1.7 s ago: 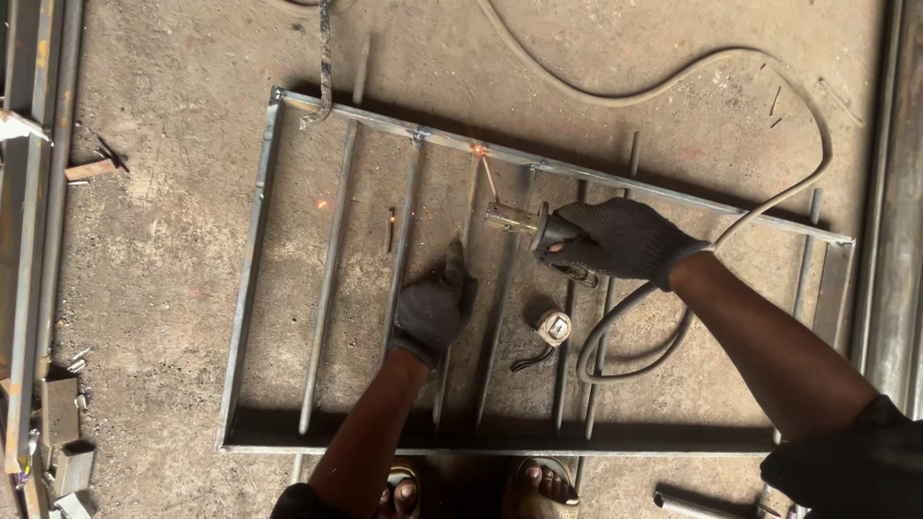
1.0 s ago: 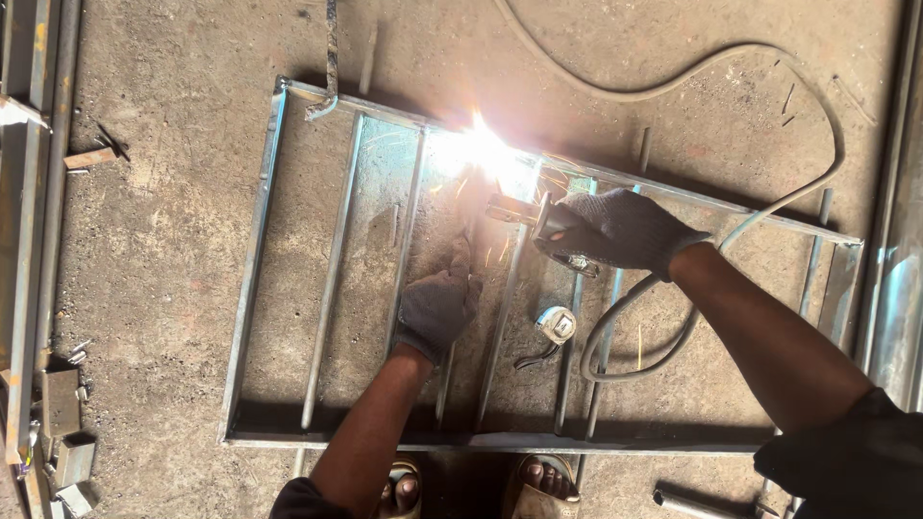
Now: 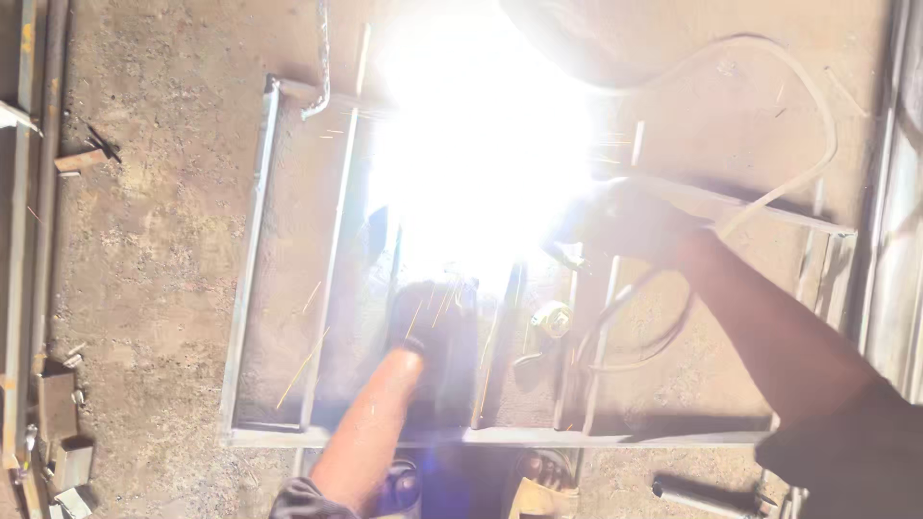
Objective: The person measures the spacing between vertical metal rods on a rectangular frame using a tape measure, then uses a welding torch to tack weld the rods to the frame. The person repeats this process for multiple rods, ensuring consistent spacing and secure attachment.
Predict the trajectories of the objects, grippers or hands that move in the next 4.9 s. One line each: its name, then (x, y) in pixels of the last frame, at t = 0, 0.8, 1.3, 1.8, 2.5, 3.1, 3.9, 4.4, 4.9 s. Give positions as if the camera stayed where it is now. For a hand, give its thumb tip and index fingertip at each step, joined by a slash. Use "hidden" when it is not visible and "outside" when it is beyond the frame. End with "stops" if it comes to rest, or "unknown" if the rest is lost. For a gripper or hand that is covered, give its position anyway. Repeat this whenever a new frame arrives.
welding electrode holder: (565, 223) (870, 367) (784, 357) (574, 278) (513, 220) (501, 221) (508, 235) (513, 225) (508, 221)
left hand: (466, 290)/(463, 287) (463, 287)/(443, 243) (464, 290)/(442, 247) (463, 285)/(441, 240) (468, 282)/(443, 236) (463, 296)/(444, 316) (462, 289)/(442, 248) stops
right hand: (573, 225)/(559, 219) (835, 392)/(830, 365) (754, 387)/(792, 353) (574, 308)/(589, 268) (515, 260)/(538, 215) (508, 245)/(530, 211) (518, 267)/(530, 223) (523, 259)/(538, 221) (510, 250)/(531, 205)

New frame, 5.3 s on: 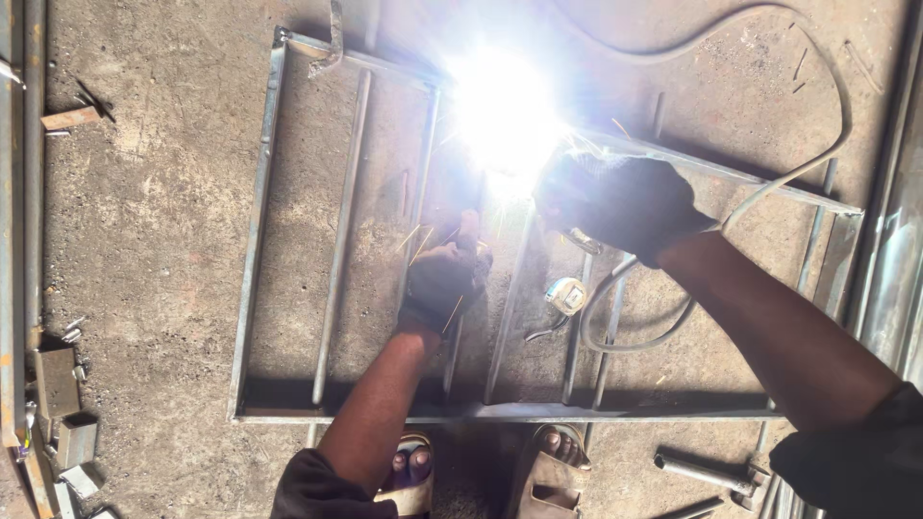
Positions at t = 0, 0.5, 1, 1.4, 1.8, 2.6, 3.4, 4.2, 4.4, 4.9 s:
welding electrode holder: (560, 183) (553, 192) (757, 248) (847, 352) (797, 344) (755, 326) (756, 341) stops
tape measure: (567, 296) (567, 296) (567, 296) (567, 296) (567, 296) (567, 296) (547, 312) (625, 295) (619, 292) (615, 296)
round metal rod: (516, 270) (516, 270) (516, 270) (516, 270) (516, 270) (516, 270) (516, 270) (532, 257) (517, 247) (519, 259)
left hand: (486, 257)/(470, 226) (474, 260)/(461, 261) (483, 252)/(466, 209) (483, 252)/(466, 206) (476, 249)/(457, 201) (285, 338)/(184, 243) (545, 301)/(521, 294) (531, 255)/(513, 243) (499, 251)/(493, 224) (526, 249)/(493, 215)
right hand: (555, 216)/(571, 184) (542, 217)/(564, 200) (716, 278)/(738, 262) (794, 370)/(840, 356) (760, 353)/(791, 339) (710, 309)/(739, 305) (529, 325)/(541, 304) (603, 298)/(610, 274) stops

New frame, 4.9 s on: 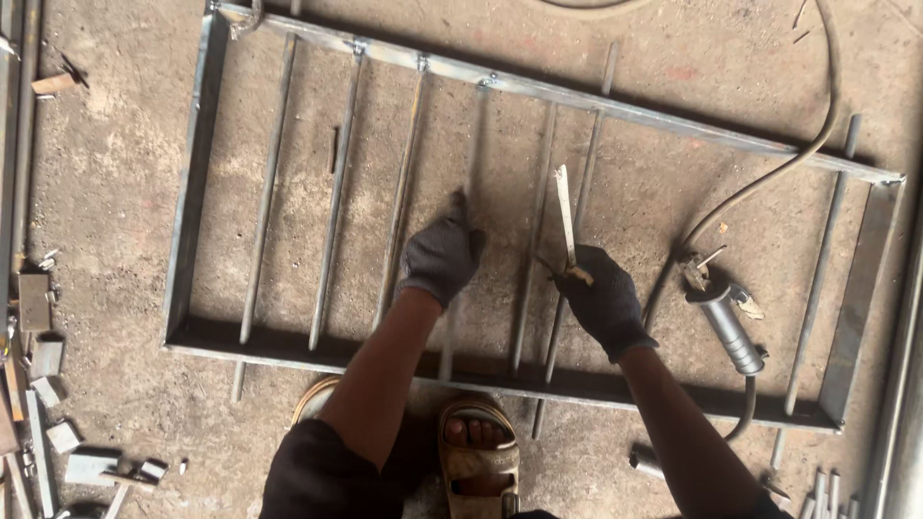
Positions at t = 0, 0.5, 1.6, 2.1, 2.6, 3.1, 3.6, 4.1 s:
round metal rod: (466, 231) (470, 229) (433, 185) (461, 236) stops
left hand: (478, 224)/(451, 193) (485, 233)/(458, 188) (445, 193)/(432, 164) (475, 226)/(453, 189) stops

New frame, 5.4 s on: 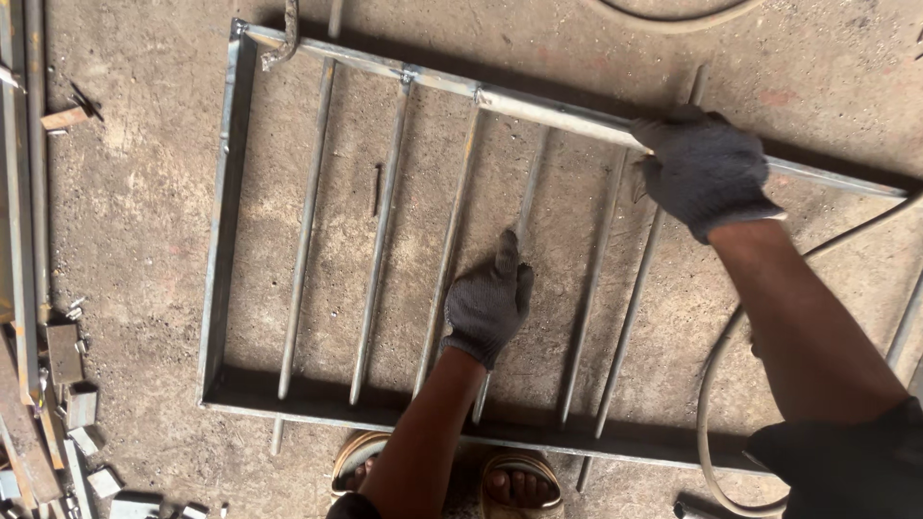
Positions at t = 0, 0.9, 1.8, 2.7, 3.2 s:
tape measure: (652, 147) (646, 160) (644, 159) (644, 164) (642, 169)

